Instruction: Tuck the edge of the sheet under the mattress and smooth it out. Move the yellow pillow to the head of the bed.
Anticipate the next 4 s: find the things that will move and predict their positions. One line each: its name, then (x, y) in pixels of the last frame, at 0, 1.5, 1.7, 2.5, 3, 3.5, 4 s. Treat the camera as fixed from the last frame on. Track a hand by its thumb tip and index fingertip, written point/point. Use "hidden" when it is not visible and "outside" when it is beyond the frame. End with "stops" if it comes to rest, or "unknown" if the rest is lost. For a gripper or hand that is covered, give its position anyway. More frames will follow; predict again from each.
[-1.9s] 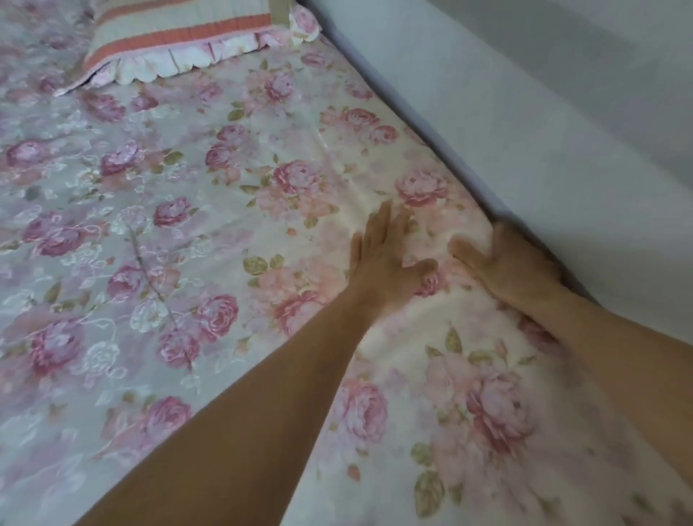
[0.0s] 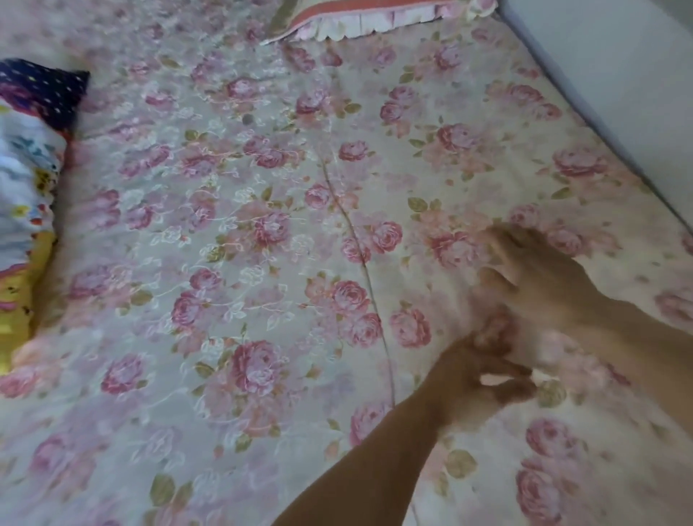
pink floral bed sheet: (325, 260) outside stops
yellow, white and navy patterned pillow: (22, 190) outside outside outside outside (245, 99) (423, 117)
left hand: (552, 384)/(537, 377) outside outside/(35, 333) unknown
right hand: (490, 256)/(487, 226) (58, 293)/(85, 305) (37, 215)/(89, 252) unknown

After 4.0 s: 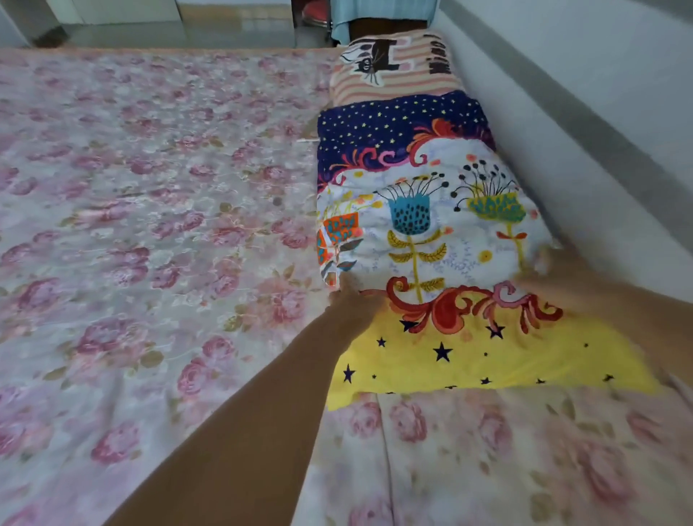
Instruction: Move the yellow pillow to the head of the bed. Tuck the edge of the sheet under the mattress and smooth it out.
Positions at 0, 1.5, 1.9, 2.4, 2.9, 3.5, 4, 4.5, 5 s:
pink floral bed sheet: (206, 239) outside outside outside outside outside outside outside outside
left hand: (392, 297)/(354, 272) outside outside outside outside outside outside outside outside
right hand: (512, 283)/(540, 263) outside outside outside outside outside outside outside outside

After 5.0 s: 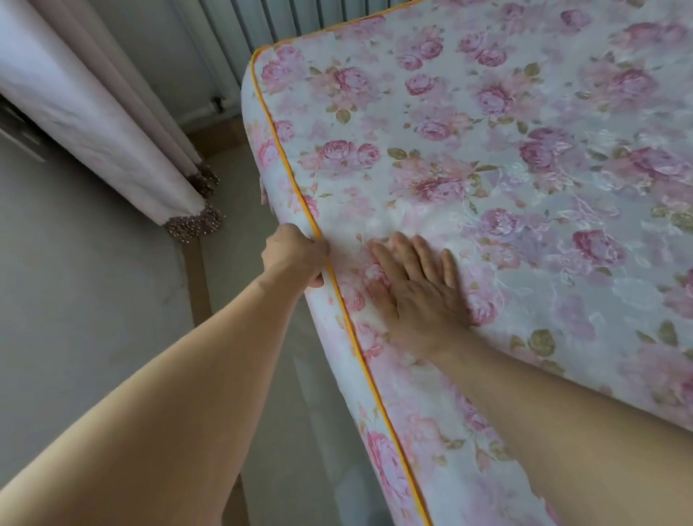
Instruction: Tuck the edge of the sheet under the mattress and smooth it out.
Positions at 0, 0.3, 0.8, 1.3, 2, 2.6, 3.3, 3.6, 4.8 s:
pink floral bed sheet: (498, 217) (494, 189) (453, 160) (393, 138) (371, 113) (355, 104) (358, 60) (353, 45) (399, 35)
left hand: (319, 240)/(314, 255) (324, 250)/(320, 269) (323, 253)/(309, 266) (286, 161)/(284, 166) (273, 179)/(275, 179) (256, 133)/(277, 120) (251, 121)/(249, 123) (239, 68)/(254, 84) (327, 60)/(344, 47)
right hand: (376, 279)/(377, 239) (374, 278)/(376, 238) (486, 221)/(531, 215) (305, 173)/(312, 164) (277, 183)/(277, 179) (270, 137)/(276, 142) (262, 138)/(256, 137) (246, 87)/(262, 91) (332, 53)/(330, 55)

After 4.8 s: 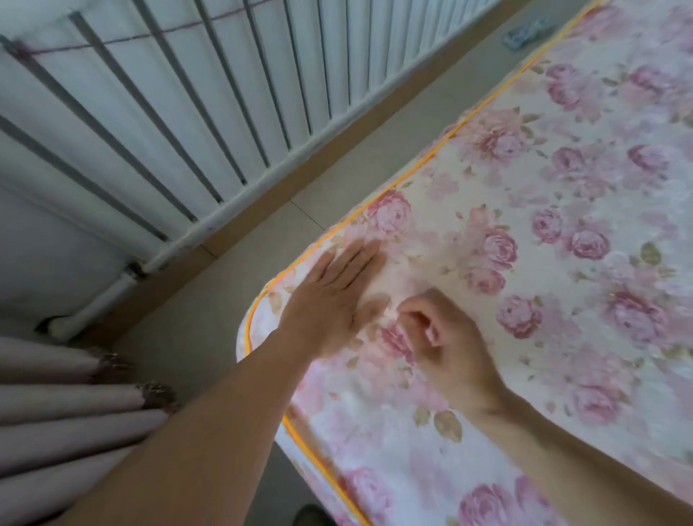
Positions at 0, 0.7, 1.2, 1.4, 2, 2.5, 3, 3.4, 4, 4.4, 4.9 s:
pink floral bed sheet: (520, 282) (588, 204) (670, 156) (649, 158) outside outside outside outside outside outside outside
left hand: (379, 301)/(379, 254) (498, 193)/(483, 196) (499, 162)/(504, 139) (478, 153)/(482, 137) (577, 145)/(589, 153) (583, 66)/(602, 53) (559, 52)/(546, 47) (594, 15)/(581, 19) outside outside outside
right hand: (407, 316)/(401, 318) (434, 215)/(444, 184) (468, 204)/(468, 180) (672, 251)/outside (503, 161)/(537, 161) (525, 135)/(553, 138) (523, 79)/(529, 69) (560, 36)/(564, 36) (596, 1)/outside outside outside

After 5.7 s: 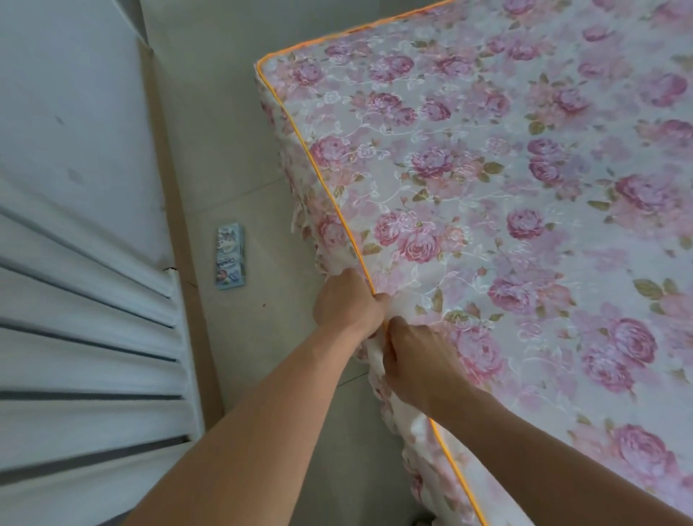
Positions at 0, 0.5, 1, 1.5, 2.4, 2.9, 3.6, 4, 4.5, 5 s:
pink floral bed sheet: (509, 217) (490, 184) (443, 159) (437, 148) (423, 137) (405, 116) (387, 80) (393, 56) (379, 53) (391, 25)
left hand: (381, 295)/(370, 304) (359, 223)/(346, 241) (349, 209)/(340, 231) (335, 207)/(334, 211) (289, 168)/(310, 162) (295, 150)/(300, 155) (269, 83)/(275, 92) (279, 98)/(273, 84) (273, 49)/(271, 54) (293, 42)/(297, 43)
right hand: (394, 342)/(393, 348) (372, 261)/(379, 261) (362, 252)/(359, 249) (362, 227)/(347, 218) (311, 185)/(328, 181) (316, 178)/(312, 174) (298, 125)/(290, 125) (292, 107)/(287, 109) (289, 57)/(284, 64) (339, 28)/(335, 42)

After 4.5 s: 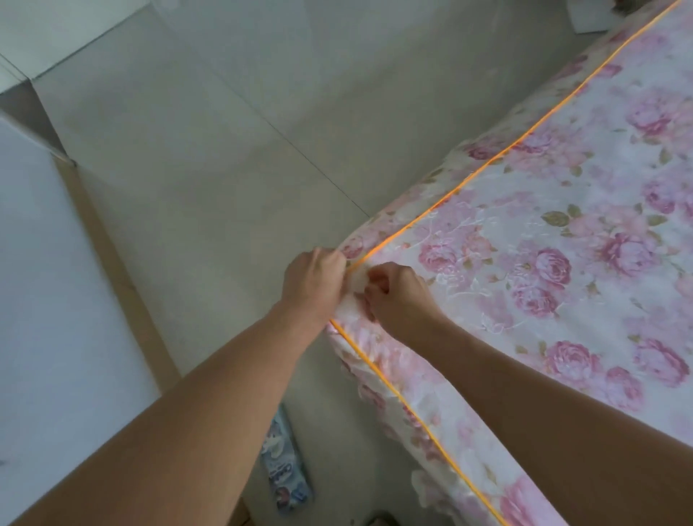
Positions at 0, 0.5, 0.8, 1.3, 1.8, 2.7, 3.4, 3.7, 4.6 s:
pink floral bed sheet: (563, 293) (551, 227) (590, 180) (650, 153) (671, 127) (684, 181) (612, 194) (625, 182) (610, 170)
left hand: (335, 267)/(330, 270) (358, 240)/(357, 233) (432, 189)/(431, 191) (482, 160)/(485, 158) (482, 168)/(512, 152) (460, 188)/(457, 191) (437, 196)/(439, 193) (425, 196)/(433, 204) (384, 231)/(387, 238)
right hand: (375, 287)/(366, 296) (431, 212)/(420, 226) (468, 183)/(460, 199) (500, 178)/(484, 184) (486, 166)/(490, 160) (417, 202)/(434, 193) (428, 205)/(451, 200) (423, 199)/(440, 197) (353, 253)/(359, 244)

